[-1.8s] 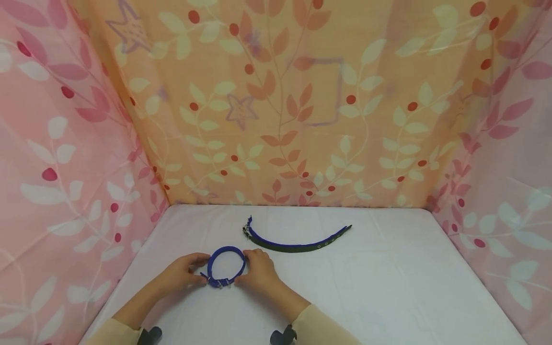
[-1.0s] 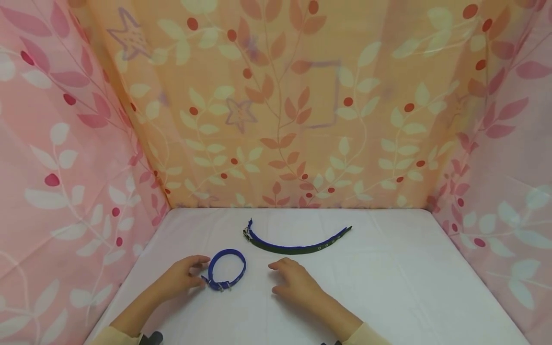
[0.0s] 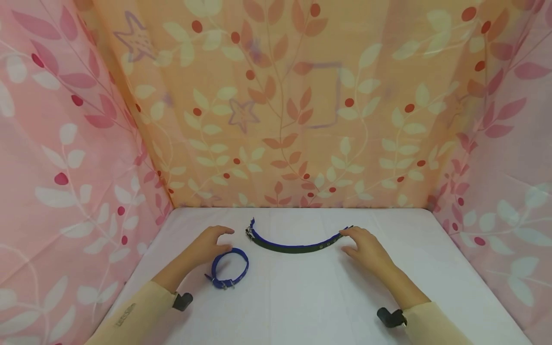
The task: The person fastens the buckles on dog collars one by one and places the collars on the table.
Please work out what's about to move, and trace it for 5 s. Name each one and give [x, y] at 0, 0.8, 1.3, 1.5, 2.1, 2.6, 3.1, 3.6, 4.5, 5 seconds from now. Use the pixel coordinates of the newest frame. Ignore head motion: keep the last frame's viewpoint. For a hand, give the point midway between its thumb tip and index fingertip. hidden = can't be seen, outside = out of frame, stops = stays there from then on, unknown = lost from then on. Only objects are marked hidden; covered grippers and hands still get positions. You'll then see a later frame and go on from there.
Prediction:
dark green dog collar: [295, 250] [295, 250] [296, 250] [296, 250] [297, 252] [298, 255] [295, 255] [297, 258] [304, 280] [304, 268]
left hand: [230, 240] [243, 228] [246, 233] [248, 234] [245, 238] [241, 241] [228, 242] [223, 244] [245, 240] [261, 251]
right hand: [342, 241] [356, 230] [354, 228] [354, 229] [355, 235] [359, 238] [363, 241] [372, 237] [359, 234] [345, 246]

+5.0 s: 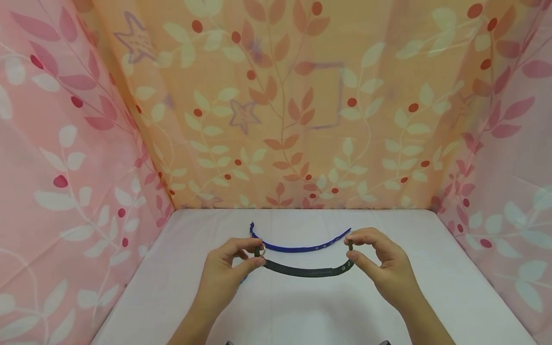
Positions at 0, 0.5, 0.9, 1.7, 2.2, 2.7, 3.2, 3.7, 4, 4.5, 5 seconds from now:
dark green dog collar: [306, 272] [311, 299] [309, 304] [308, 303] [309, 301] [291, 281] [292, 279] [293, 282] [295, 281] [295, 276] [302, 288]
left hand: [262, 254] [277, 264] [285, 269] [297, 282] [296, 282] [269, 260] [280, 266] [293, 277] [291, 273] [282, 264] [292, 275]
right hand: [348, 250] [325, 263] [311, 275] [303, 286] [303, 286] [314, 276] [310, 278] [305, 283] [308, 277] [310, 274] [300, 282]

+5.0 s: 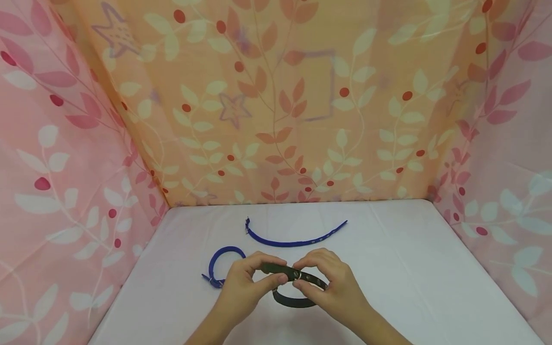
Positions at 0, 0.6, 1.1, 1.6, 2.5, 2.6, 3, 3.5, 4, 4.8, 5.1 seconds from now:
dark green dog collar: [295, 285] [295, 282] [293, 279] [297, 284] [289, 286] [288, 286] [288, 288] [284, 289] [284, 287] [289, 283] [293, 283]
left hand: [285, 272] [284, 272] [284, 273] [296, 284] [291, 274] [291, 273] [288, 271] [287, 271] [290, 279] [282, 270] [274, 262]
right hand: [293, 279] [294, 279] [293, 279] [300, 277] [302, 269] [304, 269] [315, 275] [315, 281] [301, 278] [300, 272] [301, 271]

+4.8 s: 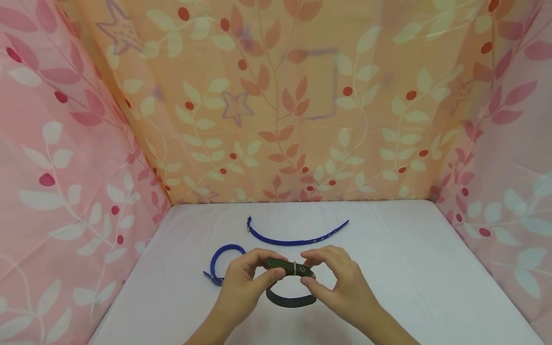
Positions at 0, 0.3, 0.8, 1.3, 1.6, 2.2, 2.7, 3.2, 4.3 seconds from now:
dark green dog collar: [291, 282] [294, 281] [297, 273] [298, 274] [297, 272] [298, 273] [298, 276] [299, 280] [298, 285]
left hand: [283, 268] [275, 260] [272, 257] [291, 270] [290, 270] [290, 268] [294, 273] stops

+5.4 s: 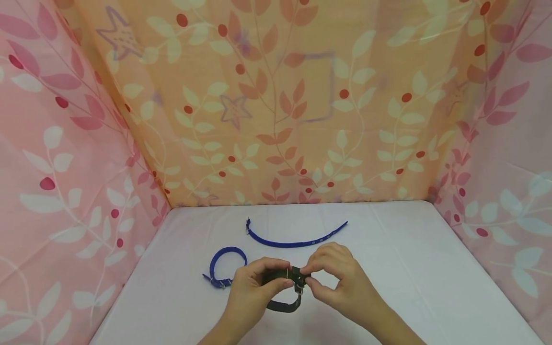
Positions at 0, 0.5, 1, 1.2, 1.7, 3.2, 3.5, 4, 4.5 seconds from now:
dark green dog collar: [285, 287] [286, 290] [286, 285] [285, 279] [293, 270] [295, 261] [296, 261] [295, 262] [297, 255]
left hand: [291, 276] [294, 280] [288, 274] [280, 268] [276, 264] [273, 252] stops
right hand: [303, 280] [300, 284] [301, 277] [301, 282] [308, 274] [315, 269] [317, 271] [313, 271] [316, 256]

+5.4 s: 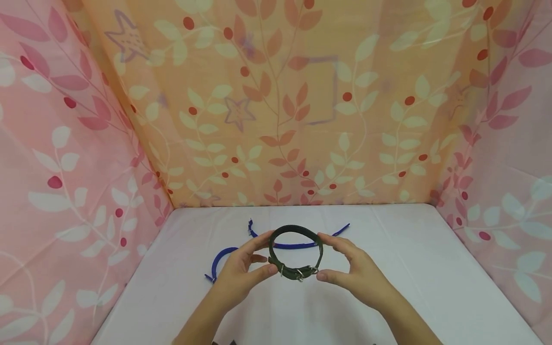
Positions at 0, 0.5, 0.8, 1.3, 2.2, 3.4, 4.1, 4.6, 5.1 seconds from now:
dark green dog collar: [296, 253] [295, 250] [294, 255] [290, 268] stops
left hand: [275, 250] [277, 250] [277, 255] [274, 265] [277, 265] [273, 266] [253, 235] [251, 226] [245, 224]
right hand: [316, 255] [313, 250] [310, 256] [305, 267] [307, 266] [315, 267] [337, 241] [346, 227] [350, 221]

